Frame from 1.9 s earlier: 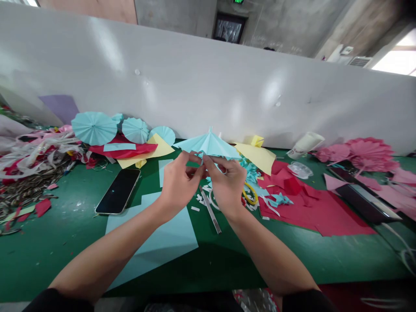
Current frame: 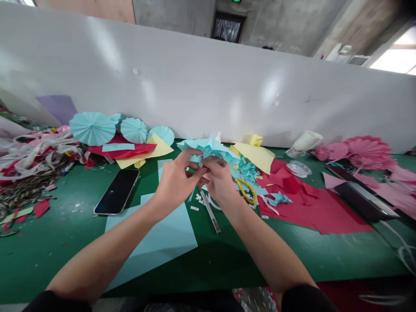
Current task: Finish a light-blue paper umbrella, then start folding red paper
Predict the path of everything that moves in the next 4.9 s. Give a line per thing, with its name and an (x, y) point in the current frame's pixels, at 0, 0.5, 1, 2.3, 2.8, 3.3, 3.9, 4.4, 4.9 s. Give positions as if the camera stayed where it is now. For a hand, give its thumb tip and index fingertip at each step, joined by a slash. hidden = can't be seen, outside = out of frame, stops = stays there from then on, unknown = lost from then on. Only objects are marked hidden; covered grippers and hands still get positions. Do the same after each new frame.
left hand: (206, 168)/(204, 155) (205, 168)/(202, 153) (210, 168)/(204, 155) (196, 162)/(192, 155) (196, 164)/(193, 166) (197, 164)/(182, 159) (202, 164)/(189, 158) (202, 161)/(190, 156) (202, 162)/(200, 161)
right hand: (201, 161)/(209, 167) (203, 159)/(207, 165) (208, 164)/(201, 164) (202, 158)/(195, 163) (198, 158)/(205, 172) (199, 158)/(209, 171) (203, 161)/(201, 163) stops

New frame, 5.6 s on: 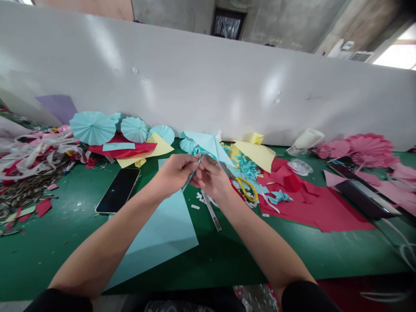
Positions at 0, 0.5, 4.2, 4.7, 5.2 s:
light-blue paper umbrella: (207, 147) (206, 147) hidden hidden (201, 141)

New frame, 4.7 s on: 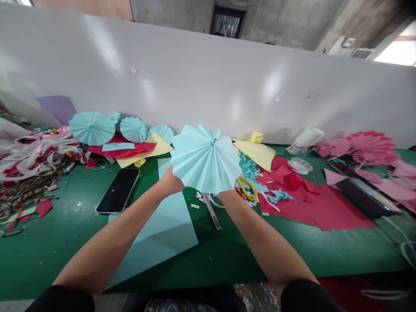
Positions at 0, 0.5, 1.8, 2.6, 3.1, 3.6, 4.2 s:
light-blue paper umbrella: hidden (199, 141) (185, 155) (190, 157) (187, 157) (182, 152) (164, 131)

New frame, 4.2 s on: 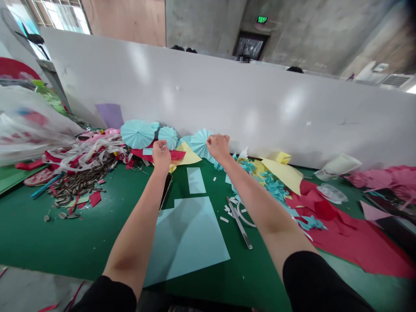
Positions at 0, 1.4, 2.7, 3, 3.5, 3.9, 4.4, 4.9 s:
light-blue paper umbrella: (202, 144) (203, 148) (209, 150) stops
large red paper sheet: (322, 232) (322, 232) (322, 232) (322, 232) (328, 231) (321, 226) (323, 220) (308, 241)
left hand: (165, 150)/(165, 143) (179, 156)/(181, 154) (205, 192)/(200, 189) (205, 192)/(200, 188) (205, 189)/(199, 185) (206, 188)/(199, 185) (209, 189)/(203, 186) (269, 215)/(263, 223)
right hand: (211, 142)/(207, 144) (213, 152)/(210, 152) (296, 233)/(297, 229) (296, 231)/(297, 225) (300, 223)/(301, 224) (314, 216)/(308, 216) (332, 200)/(327, 200) (275, 219)/(270, 223)

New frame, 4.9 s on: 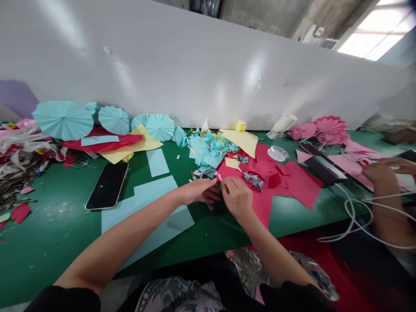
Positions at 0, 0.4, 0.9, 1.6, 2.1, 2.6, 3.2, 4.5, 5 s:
large red paper sheet: (250, 191) (246, 191) (233, 193) (187, 192) (177, 190) (184, 203) (184, 210) (121, 151) (120, 157)
small yellow paper scrap: (232, 163) (231, 166) (231, 162) (216, 164) (220, 152) (226, 153) stops
clump of light-blue paper scraps: (253, 180) (252, 184) (245, 180) (238, 177) (258, 168) stops
left hand: (220, 178)/(219, 186) (218, 190)/(220, 190) (204, 178)/(210, 179) (151, 159)/(155, 163) (141, 157)/(150, 159) (152, 164)/(158, 166) (157, 160)/(161, 160) (47, 120)/(40, 99) unknown
right hand: (228, 180)/(225, 184) (217, 192)/(216, 196) (232, 176)/(232, 179) (228, 158)/(229, 152) (224, 159)/(216, 156) (206, 156)/(201, 152) (182, 147)/(180, 149) (189, 165)/(187, 167) (202, 177)/(197, 167)

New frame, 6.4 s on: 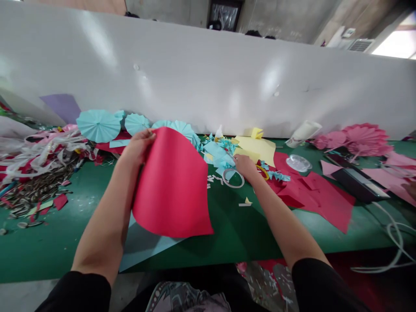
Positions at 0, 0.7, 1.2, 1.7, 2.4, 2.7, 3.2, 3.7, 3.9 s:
large red paper sheet: (173, 174) (196, 201) (202, 190) (199, 190) (195, 194) stops
smartphone: (135, 184) (135, 184) (135, 184) (134, 183) (124, 189) (128, 185) stops
metal ruler: (233, 160) (235, 169) stops
right hand: (234, 159)/(233, 159) (212, 172)/(211, 168) (222, 170)/(218, 167) (221, 173)/(218, 170) (211, 183)/(213, 174) (204, 227)/(199, 201) (231, 209)/(234, 188) (210, 235)/(203, 205) (212, 243)/(204, 209)

